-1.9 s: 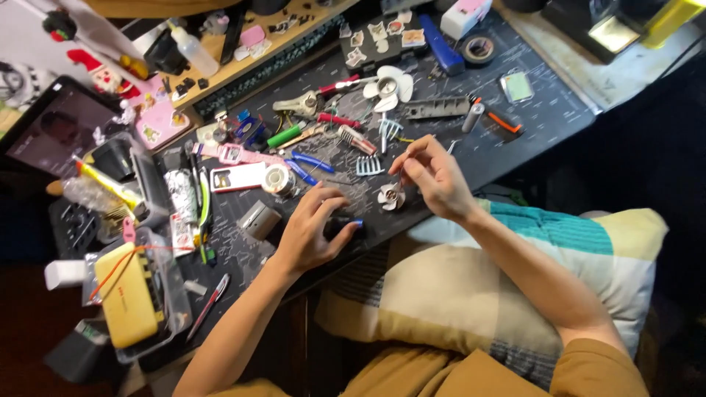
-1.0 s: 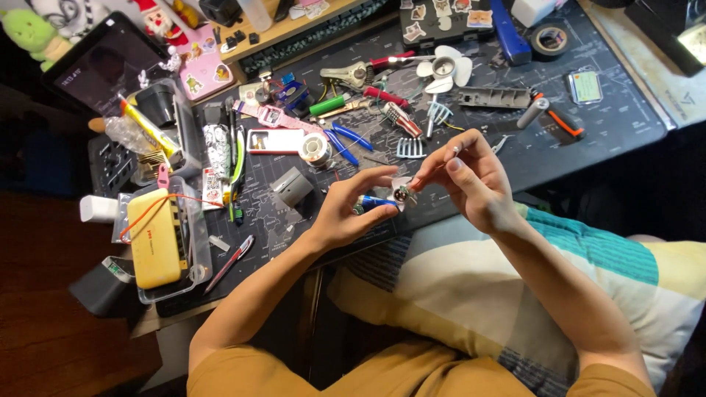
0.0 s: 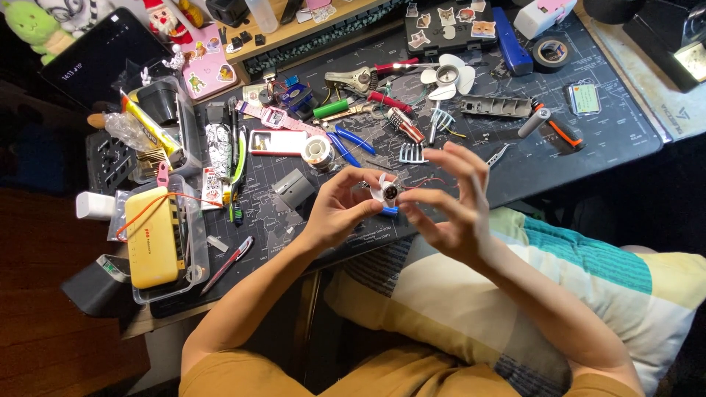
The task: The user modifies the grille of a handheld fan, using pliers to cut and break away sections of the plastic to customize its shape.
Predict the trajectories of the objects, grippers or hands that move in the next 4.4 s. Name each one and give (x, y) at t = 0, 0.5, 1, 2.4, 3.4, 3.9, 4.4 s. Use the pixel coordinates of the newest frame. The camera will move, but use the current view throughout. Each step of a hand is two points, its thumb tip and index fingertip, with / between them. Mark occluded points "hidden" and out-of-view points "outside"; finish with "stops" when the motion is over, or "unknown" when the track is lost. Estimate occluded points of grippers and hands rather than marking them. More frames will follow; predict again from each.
small white fan impeller: (386, 192) (387, 198) (390, 201) (370, 200) (376, 221) stops
metal tweezers: (495, 159) (495, 159) (495, 159) (472, 190) (397, 207) (390, 207) (390, 211)
small motor stator with red wires: (390, 192) (393, 203) hidden (373, 199) hidden hidden (378, 227)
left hand: (386, 203)/(379, 185) (389, 218)/(379, 197) (397, 222)/(385, 202) (384, 218)/(379, 179) (385, 238)/(384, 181) (375, 230)/(380, 190) (364, 220)/(385, 207)
right hand: (401, 203)/(402, 194) (390, 207)/(392, 206) (396, 208)/(401, 207) (481, 185)/(482, 178) (419, 208)/(405, 213) (404, 212)/(396, 218) (411, 208)/(401, 217)

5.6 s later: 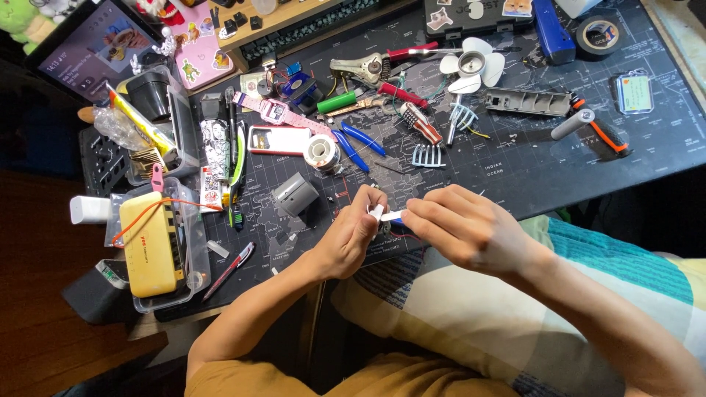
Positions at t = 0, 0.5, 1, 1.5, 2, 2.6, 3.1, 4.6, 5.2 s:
metal tweezers: (396, 215) (388, 216) (386, 229) (420, 222) (419, 249) (417, 239) (417, 261) (413, 235) (414, 253)
left hand: (369, 215)/(383, 212) (364, 204)/(388, 226) (359, 201)/(386, 225) (344, 199)/(381, 214) (341, 203)/(384, 216) (355, 206)/(386, 216) (366, 211)/(391, 219) (374, 216)/(393, 222) (368, 216)/(392, 222)
right hand: (418, 212)/(406, 217) (412, 205)/(404, 218) (404, 226)/(395, 229) (440, 221)/(430, 218) (409, 257)/(404, 242) (413, 249)/(398, 234) (397, 263)/(393, 248) (442, 265)/(421, 239) (416, 285)/(407, 258)

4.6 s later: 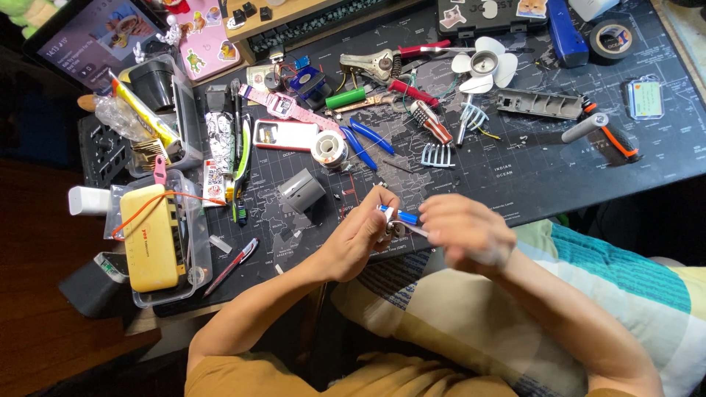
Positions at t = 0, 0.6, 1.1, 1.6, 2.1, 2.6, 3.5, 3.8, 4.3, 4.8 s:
small white fan impeller: (388, 222) (384, 220) (389, 226) (382, 232) (384, 230) (387, 220) (394, 241) (393, 253) (387, 262) (389, 268)
metal tweezers: (420, 232) (421, 250) (444, 235) (442, 234) (437, 252) (464, 204) hidden hidden (462, 261) (444, 292)
small motor stator with red wires: (394, 228) (390, 225) (396, 231) (395, 237) (424, 237) (454, 236) stops
small metal rotor ring: hidden hidden hidden hidden hidden (394, 222) (395, 241) (396, 253) (392, 261) (398, 269)
left hand: (379, 212)/(397, 219) (373, 211)/(395, 218) (380, 214)/(400, 223) (399, 246)/(400, 231) (393, 242)/(399, 227) (396, 233)/(410, 211) (403, 264)/(396, 232) (405, 282)/(395, 241) (397, 292)/(380, 253) (401, 292)/(396, 256)
right hand: (449, 262)/(428, 235) (422, 282)/(413, 254) (453, 249)/(425, 229) (453, 241)/(425, 230) (440, 268)/(421, 249) (470, 208)/(440, 208) (465, 229)/(447, 229) (411, 253)/(412, 239) (465, 284)/(434, 257) (440, 308)/(438, 285)

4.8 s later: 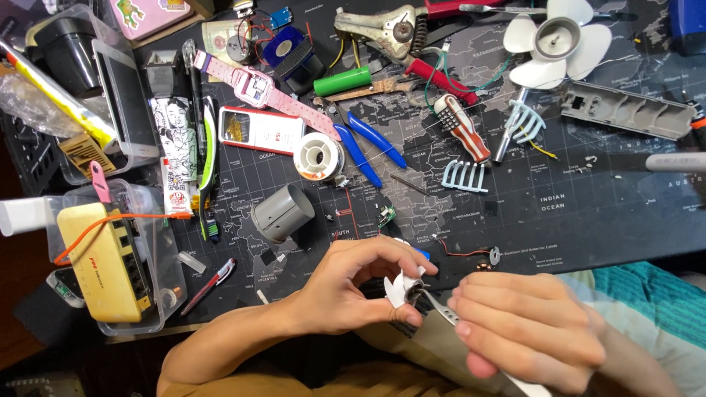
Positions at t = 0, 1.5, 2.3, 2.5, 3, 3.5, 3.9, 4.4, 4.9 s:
small white fan impeller: (404, 290) (409, 248) (399, 241) (384, 251) (411, 294) outside outside outside outside
metal tweezers: (474, 340) (476, 240) (467, 242) (456, 262) (450, 297) (492, 353) (504, 381) (508, 391) (515, 377)
small metal rotor ring: (416, 293) (413, 249) (400, 241) (389, 251) hidden hidden hidden hidden hidden
left hand: (418, 323)/(414, 277) (402, 239)/(436, 239) (384, 224)/(413, 230) (381, 235)/(407, 235) (419, 303)/(437, 274) outside outside outside (483, 396)/(505, 386)
right hand: (468, 362)/(466, 327) (492, 243)/(456, 242) (472, 244)/(442, 237) (440, 269)/(439, 264) (445, 298)/(446, 297) (490, 352)/(481, 369) (513, 385)/(496, 390) (517, 395)/(502, 394) (526, 380)/(507, 380)

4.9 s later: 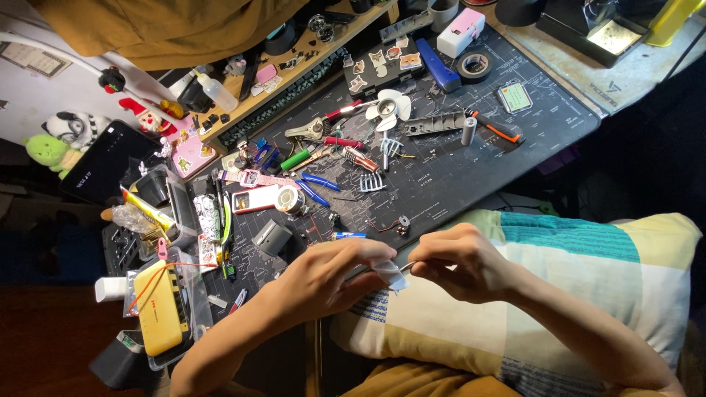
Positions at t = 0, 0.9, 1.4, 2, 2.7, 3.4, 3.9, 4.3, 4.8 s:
small white fan impeller: (390, 276) (389, 302) (390, 300) (387, 289) (363, 253) (301, 269) (280, 297) stops
metal tweezers: (409, 267) (427, 276) (419, 272) (412, 263) (379, 242) hidden hidden hidden (298, 240)
blue-handled cutting pliers: (317, 187) (317, 187) (317, 187) (317, 187) (317, 187) (317, 187) (312, 196) (327, 206) (255, 165)
left hand: (386, 277)/(389, 258) (382, 307)/(382, 283) (386, 291)/(381, 275) (391, 290)/(378, 270) (373, 271)/(370, 243) (303, 281)/(298, 255) (289, 304)/(269, 280) (292, 305)/(274, 289) (296, 311)/(276, 305)
right hand: (411, 262)/(410, 275) (423, 292)/(404, 280) (417, 295)/(407, 277) (411, 282)/(405, 266) (399, 246)/(387, 243) (397, 195)/(388, 183) (316, 206)/(323, 182) (312, 207)/(327, 181) (282, 156)/(243, 146)

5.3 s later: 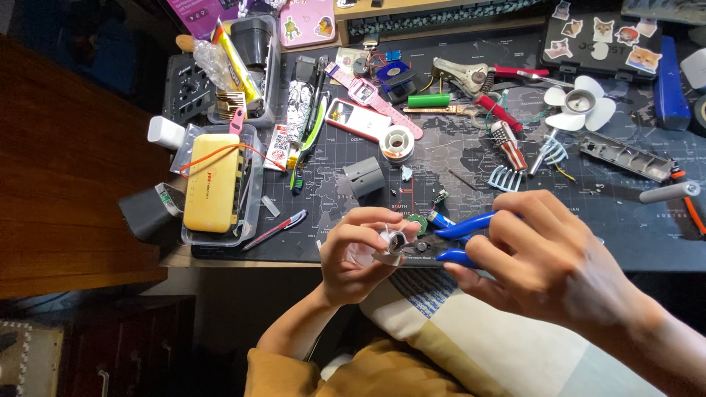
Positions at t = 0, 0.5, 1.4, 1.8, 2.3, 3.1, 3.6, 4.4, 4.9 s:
small white fan impeller: (393, 243) (400, 242) (396, 246) (399, 254) (359, 229) (407, 253) (407, 252) (445, 221) (442, 210)
blue-handled cutting pliers: (458, 239) (460, 244) (452, 252) (454, 262) (563, 237) (510, 213) (489, 205) (522, 200) (531, 212)
small metal rotor ring: (398, 240) (405, 242) (405, 247) (408, 255) (502, 208) (469, 194) (455, 196) (458, 205) (460, 211)
left hand: (397, 260)/(383, 248) (402, 263)/(394, 250) (397, 268)/(398, 234) (398, 276)/(398, 245) (370, 245)/(356, 214) (414, 277)/(415, 234) (420, 285)/(414, 237) (458, 236)/(452, 207) (465, 222)/(473, 204)
right hand: (448, 267)/(494, 259) (444, 269)/(487, 260) (447, 269)/(485, 266) (449, 280)/(492, 276) (554, 251)/(573, 247) (498, 223)/(534, 232) (475, 217)/(507, 225) (496, 217)/(530, 218) (491, 235)/(532, 237)

